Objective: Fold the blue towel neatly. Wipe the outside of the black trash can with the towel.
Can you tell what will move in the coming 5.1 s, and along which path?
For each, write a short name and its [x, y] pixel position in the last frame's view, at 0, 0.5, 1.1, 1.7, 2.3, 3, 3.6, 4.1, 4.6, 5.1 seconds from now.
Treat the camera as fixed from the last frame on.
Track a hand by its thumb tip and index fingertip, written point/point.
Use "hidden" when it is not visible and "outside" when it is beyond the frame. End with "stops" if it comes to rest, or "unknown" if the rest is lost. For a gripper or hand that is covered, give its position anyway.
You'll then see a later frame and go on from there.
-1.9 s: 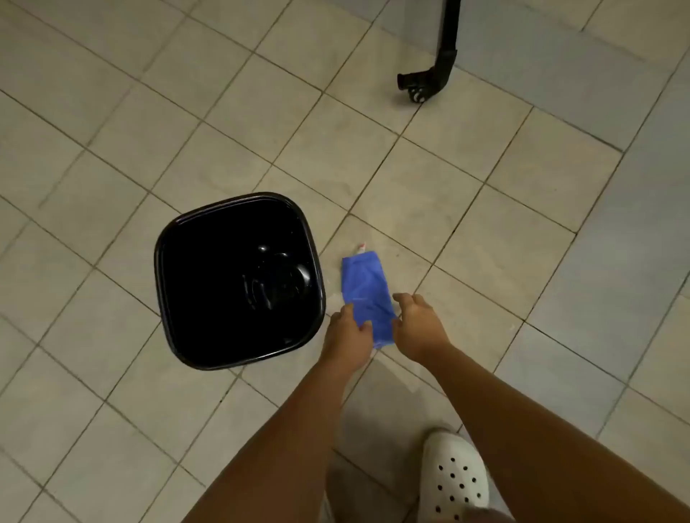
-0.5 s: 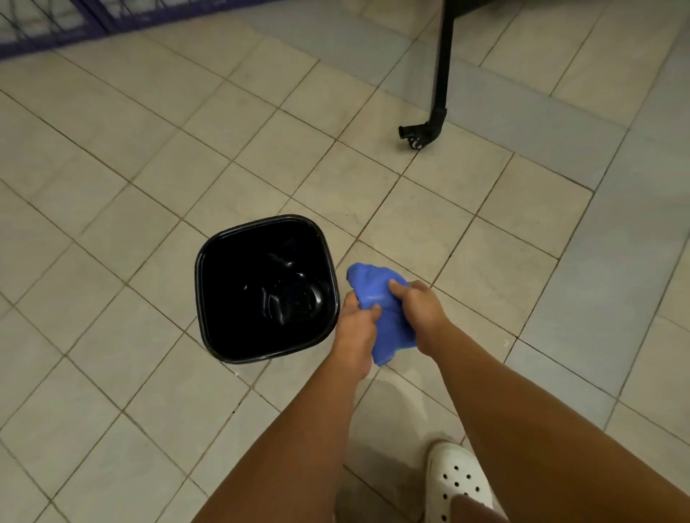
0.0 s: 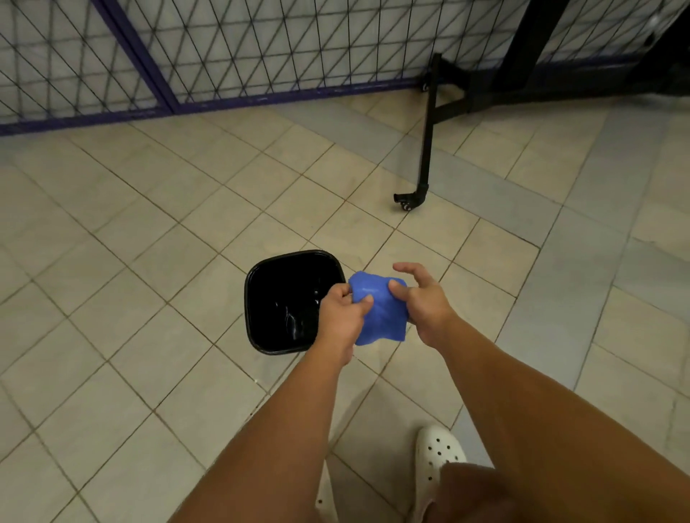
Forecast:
blue towel: [379, 307] [381, 289] [369, 295] [392, 291] [388, 302] [377, 315] [367, 331] [365, 332] [367, 325] [371, 329]
black trash can: [294, 302] [294, 302] [294, 302] [295, 301] [279, 305] [322, 331] [324, 325] [325, 325] [326, 324] [328, 319]
left hand: [370, 299]/[363, 290] [368, 300]/[359, 273] [352, 283]/[353, 277] [357, 292]/[332, 291] [337, 298]/[327, 305] [292, 295]/[300, 304] [298, 294]/[302, 301] [290, 295]/[293, 298] [292, 295]/[295, 298] [294, 293]/[299, 299]
right hand: [389, 284]/[390, 270] [394, 293]/[389, 256] [369, 298]/[384, 266] [391, 280]/[393, 276] [386, 314]/[387, 292] [376, 330]/[372, 311] [366, 357]/[363, 327] [373, 357]/[370, 318] [370, 350]/[368, 310] [376, 353]/[378, 314]

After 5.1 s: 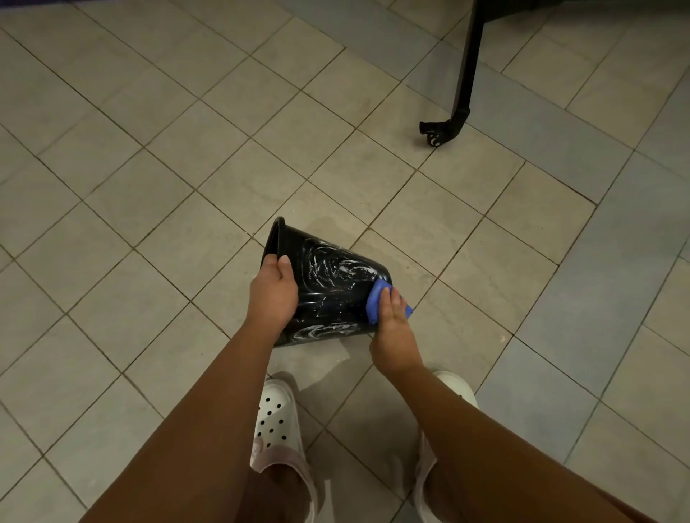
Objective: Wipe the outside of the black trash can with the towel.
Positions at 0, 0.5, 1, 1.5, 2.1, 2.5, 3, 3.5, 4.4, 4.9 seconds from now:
blue towel: [382, 302] [373, 300] [371, 303] [363, 312] [341, 306] [343, 305] [324, 299] [323, 296] [311, 303] [321, 295]
left hand: [282, 253]/[289, 260] [280, 253]/[287, 259] [276, 254]/[283, 260] [277, 253]/[284, 257] [277, 247]/[286, 253] [277, 248]/[286, 254] [280, 250]/[290, 257] [282, 252]/[295, 260] [278, 247]/[293, 247] [272, 240]/[301, 258]
right hand: [385, 332]/[392, 283] [377, 332]/[380, 282] [374, 335]/[373, 287] [369, 339]/[369, 293] [333, 336]/[331, 289] [315, 325]/[332, 285] [331, 324]/[319, 286] [324, 319]/[320, 275] [316, 328]/[296, 295] [320, 311]/[311, 282]

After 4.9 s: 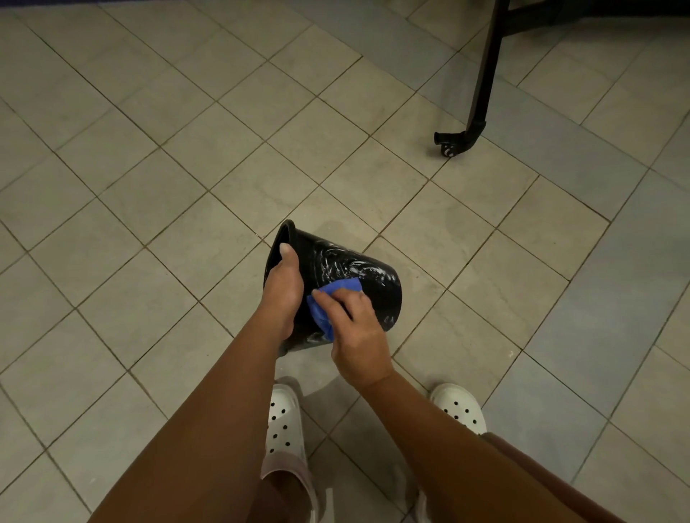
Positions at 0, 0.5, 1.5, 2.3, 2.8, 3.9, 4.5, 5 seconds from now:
left hand: [287, 245]/[314, 264] [296, 257]/[319, 257] [294, 261]/[314, 255] [301, 254]/[326, 263] [300, 250]/[325, 272] [295, 251]/[322, 265] [290, 247]/[311, 261] [286, 251]/[299, 263]
right hand: [332, 318]/[324, 288] [326, 324]/[314, 292] [326, 332]/[312, 297] [331, 307]/[328, 269] [324, 327]/[330, 289] [322, 327]/[317, 283] [339, 321]/[333, 277] [339, 316]/[339, 271]

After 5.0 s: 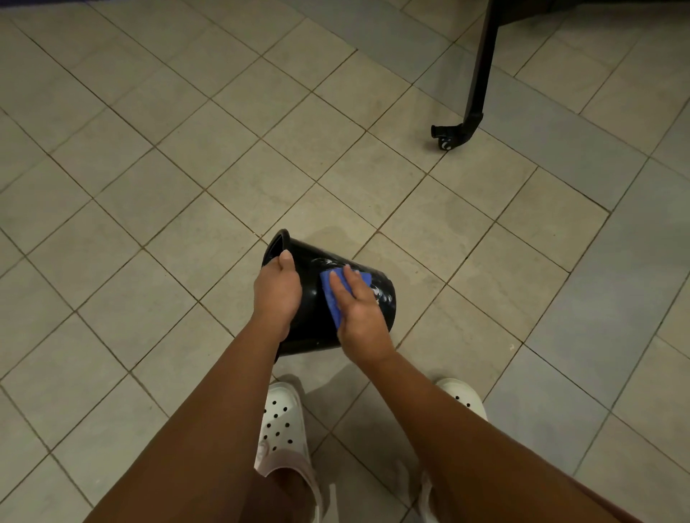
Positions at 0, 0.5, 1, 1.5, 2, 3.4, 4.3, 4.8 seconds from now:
blue towel: [343, 293] [357, 292] [365, 294] [368, 297] [370, 297] [366, 299] [405, 299] [380, 303]
left hand: [283, 250]/[297, 261] [281, 250]/[298, 264] [281, 249]/[296, 262] [278, 251]/[295, 261] [276, 250]/[295, 263] [273, 254]/[291, 267] [266, 254]/[281, 266] [298, 260]/[308, 264]
right hand: [338, 313]/[337, 268] [348, 314]/[353, 265] [357, 316]/[359, 272] [355, 320]/[363, 274] [359, 318]/[369, 274] [348, 331]/[356, 281] [402, 300]/[428, 270] [386, 318]/[384, 296]

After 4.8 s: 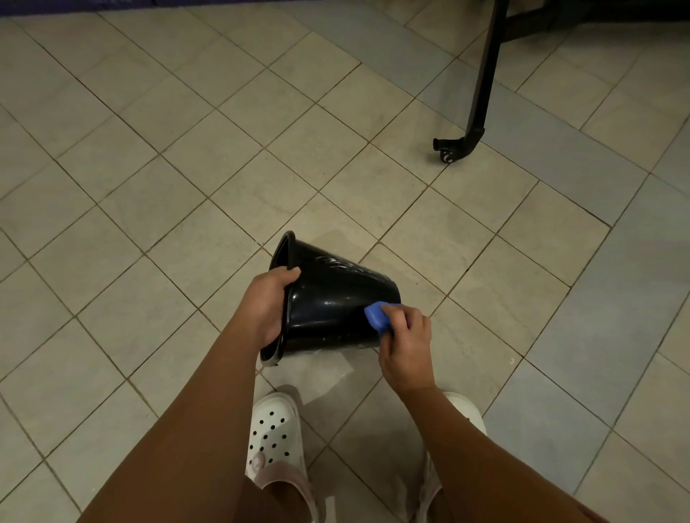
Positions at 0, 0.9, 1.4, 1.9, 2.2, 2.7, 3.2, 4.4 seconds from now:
blue towel: [379, 316] [343, 328] [399, 324] [380, 306] [396, 310] [380, 308] [395, 323] [365, 305]
left hand: [299, 271]/[309, 275] [292, 261]/[304, 268] [282, 263]/[297, 270] [290, 267]/[299, 267] [289, 271]/[300, 270] [283, 257]/[294, 266] [288, 261]/[299, 265] [287, 263]/[303, 272]
right hand: [386, 331]/[384, 308] [345, 366]/[321, 343] [406, 346]/[393, 319] [375, 327]/[373, 298] [396, 315]/[398, 284] [384, 328]/[381, 302] [386, 338]/[397, 298] [367, 327]/[364, 288]

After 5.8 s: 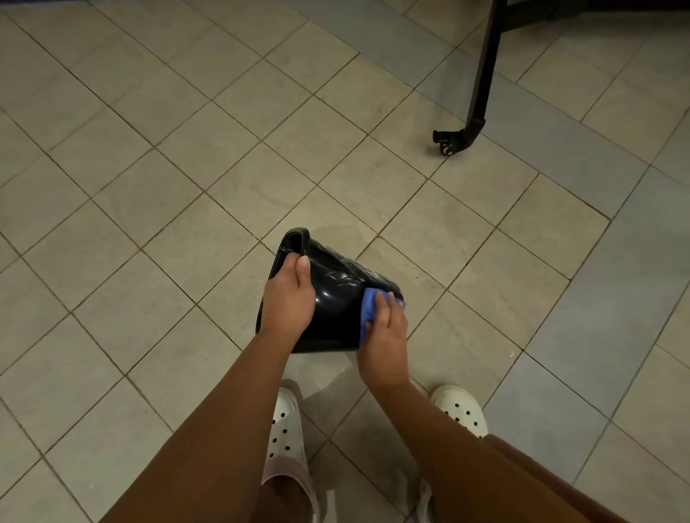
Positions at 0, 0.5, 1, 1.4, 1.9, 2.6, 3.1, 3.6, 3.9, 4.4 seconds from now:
blue towel: [374, 310] [375, 305] [374, 303] [348, 278] [347, 278] [351, 298] [341, 295] [340, 309] [325, 279] [328, 278]
black trash can: [331, 297] [332, 296] [332, 294] [332, 297] [331, 296] [340, 315] [341, 313] stops
left hand: [300, 254]/[307, 264] [304, 254]/[310, 269] [309, 254]/[315, 268] [307, 254]/[317, 274] [309, 255]/[318, 275] [305, 247]/[325, 272] [306, 251]/[330, 271] [304, 252]/[329, 270] [296, 249]/[325, 267] [294, 254]/[322, 270]
right hand: [367, 329]/[382, 291] [371, 322]/[382, 287] [376, 304]/[384, 277] [354, 284]/[353, 253] [349, 287]/[350, 254] [335, 326]/[340, 289] [329, 322]/[330, 284] [326, 344]/[326, 296] [319, 305]/[319, 258] [327, 305]/[328, 255]

